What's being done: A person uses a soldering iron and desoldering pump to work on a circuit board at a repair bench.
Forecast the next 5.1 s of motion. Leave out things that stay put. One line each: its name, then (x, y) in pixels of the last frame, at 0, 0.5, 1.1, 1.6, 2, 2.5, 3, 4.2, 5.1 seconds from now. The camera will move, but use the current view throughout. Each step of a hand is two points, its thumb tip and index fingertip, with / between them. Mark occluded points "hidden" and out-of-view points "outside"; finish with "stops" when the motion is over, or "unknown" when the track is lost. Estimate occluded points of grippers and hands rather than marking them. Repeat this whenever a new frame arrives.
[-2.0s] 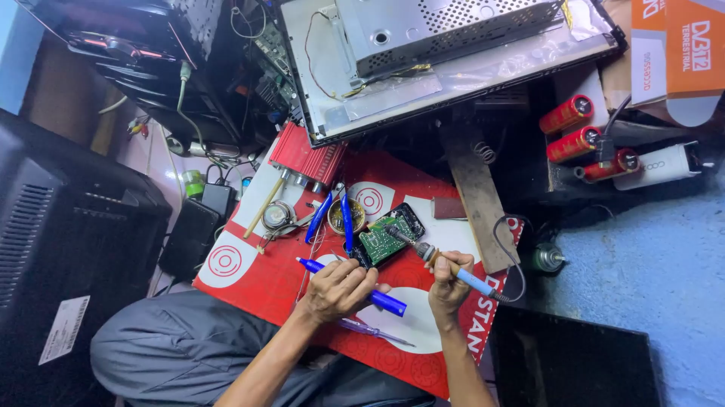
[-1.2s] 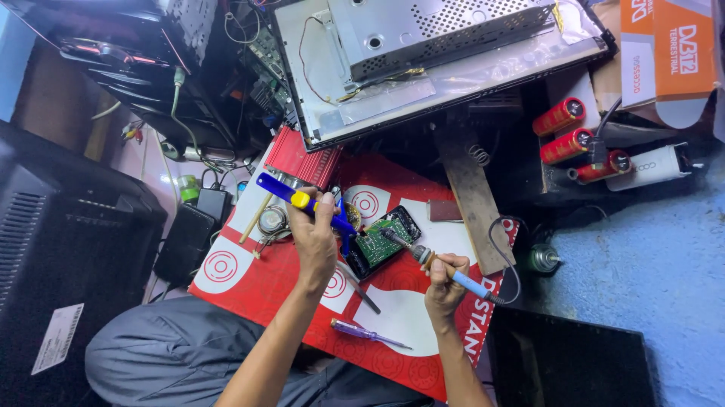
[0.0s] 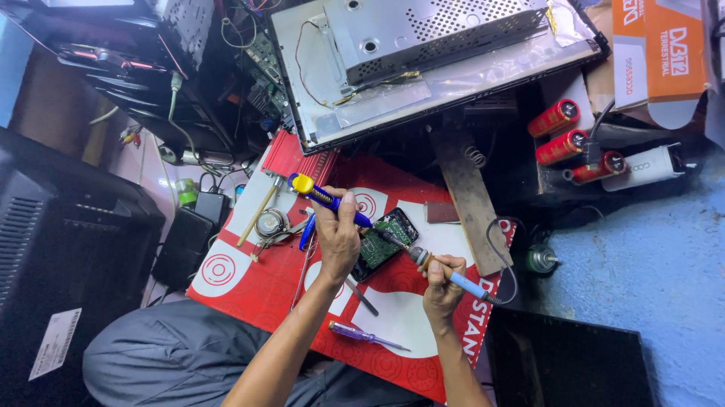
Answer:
blue and yellow desoldering pump: (333, 203) (295, 219) (305, 224) (347, 272) (346, 272) (348, 272) (348, 273) (335, 272) (327, 188)
left hand: (349, 195)/(346, 195) (264, 210)/(311, 220) (308, 213)/(317, 205) (377, 285)/(373, 250) (367, 281)/(371, 249) (372, 277)/(374, 248) (370, 282)/(373, 248) (366, 281)/(357, 247) (339, 175)/(335, 179)
right hand: (436, 260)/(434, 259) (442, 263)/(438, 261) (438, 262)/(436, 260) (439, 261)/(435, 259) (436, 263)/(435, 260) (433, 268)/(433, 264) (432, 273)/(434, 269) (427, 272)/(431, 269) (425, 271)/(429, 268)

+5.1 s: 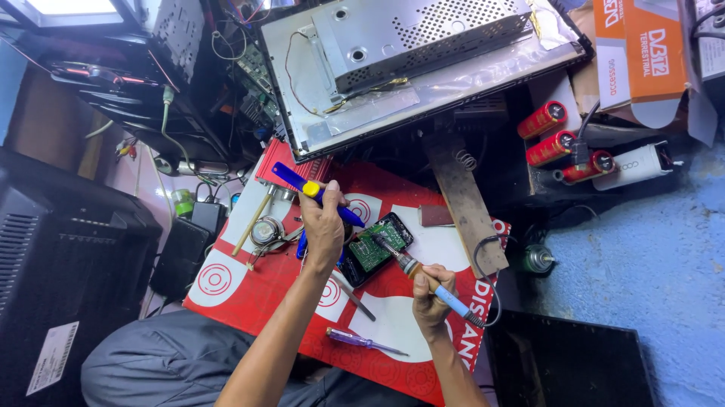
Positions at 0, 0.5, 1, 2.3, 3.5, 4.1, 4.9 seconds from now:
blue and yellow desoldering pump: (321, 196) (327, 195) (317, 203) (343, 282) stops
left hand: (332, 183)/(329, 187) (341, 182)/(336, 185) (329, 191)/(326, 193) (371, 291)/(370, 259) (360, 288)/(371, 258) stops

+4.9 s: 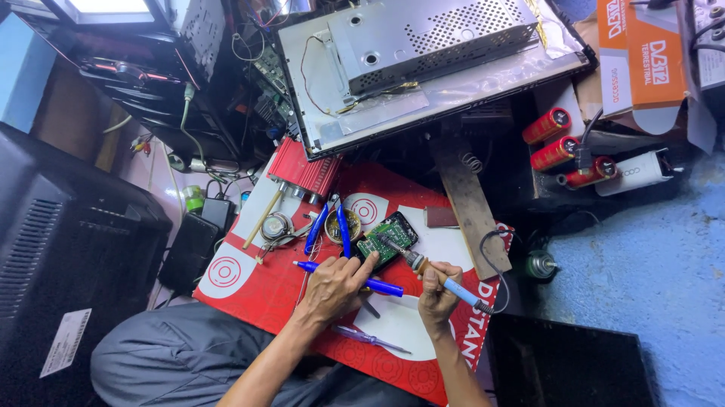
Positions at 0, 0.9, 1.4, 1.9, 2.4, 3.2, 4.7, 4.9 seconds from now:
blue and yellow desoldering pump: (349, 277) (349, 277) (349, 277) (349, 277) (349, 277) (349, 277) (346, 285) (335, 272)
left hand: (369, 285)/(378, 253) (367, 286)/(376, 255) (368, 286)/(377, 255) (369, 286)/(378, 255) (369, 286)/(378, 254) (369, 287)/(378, 254) (364, 293)/(373, 261) (350, 259)/(347, 247)

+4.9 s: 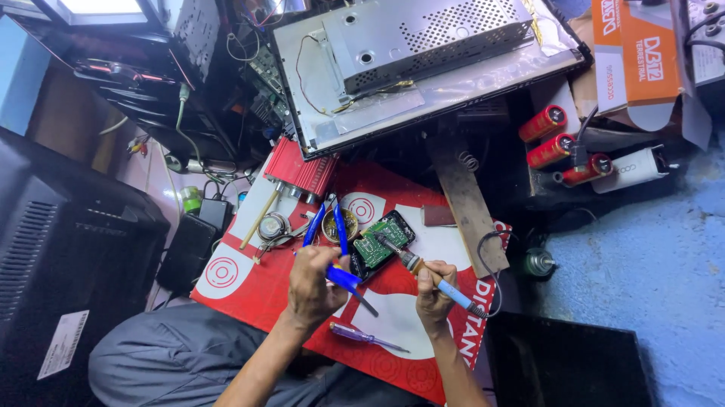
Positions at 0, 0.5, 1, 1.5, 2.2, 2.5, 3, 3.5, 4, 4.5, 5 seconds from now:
blue and yellow desoldering pump: (332, 272) (329, 194) (333, 192) (335, 191) (326, 208) (361, 267) (344, 270) stops
left hand: (347, 259)/(344, 247) (346, 183)/(342, 188) (351, 181)/(347, 185) (352, 180)/(346, 184) (346, 202)/(340, 204) (374, 269)/(374, 259) (367, 282)/(363, 257) (355, 277)/(364, 258) stops

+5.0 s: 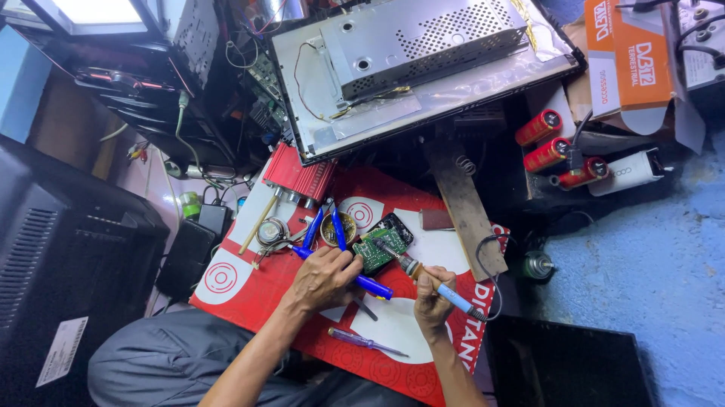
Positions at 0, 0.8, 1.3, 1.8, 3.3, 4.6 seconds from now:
blue and yellow desoldering pump: (342, 271) (343, 271) (343, 271) (341, 272) (319, 207) (300, 204)
left hand: (355, 281)/(361, 262) (353, 279)/(361, 261) (353, 281)/(361, 260) (362, 287)/(363, 259) (341, 200)/(333, 198) (311, 200)/(321, 198)
right hand: (427, 274)/(427, 270) (427, 277)/(428, 273) (424, 275)/(425, 271) (417, 277)/(422, 273) (412, 284)/(419, 286) (413, 284)/(419, 285)

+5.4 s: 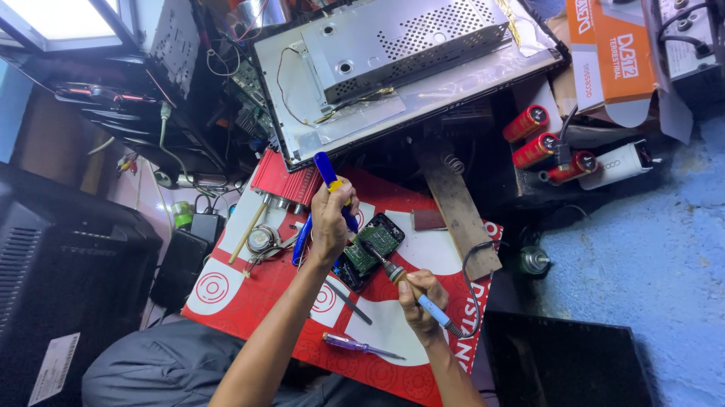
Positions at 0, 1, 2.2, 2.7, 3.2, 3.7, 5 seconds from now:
soldering iron with light blue handle: (410, 288) (409, 286) (408, 286) (415, 288) (432, 278) (444, 270) (472, 233)
blue and yellow desoldering pump: (336, 193) (336, 195) (333, 194) (323, 203) (350, 280) (366, 310) (385, 308)
left hand: (347, 185)/(348, 192) (348, 190)/(349, 197) (357, 195)/(349, 196) (348, 200)/(340, 201) (363, 282)/(362, 277) (384, 318)/(380, 297) (376, 274)/(350, 248)
right hand: (404, 283)/(411, 283) (403, 281)/(409, 281) (402, 280)/(409, 281) (409, 284)/(414, 283) (428, 277)/(431, 270) (441, 266)/(443, 259) (501, 251)/(466, 242)

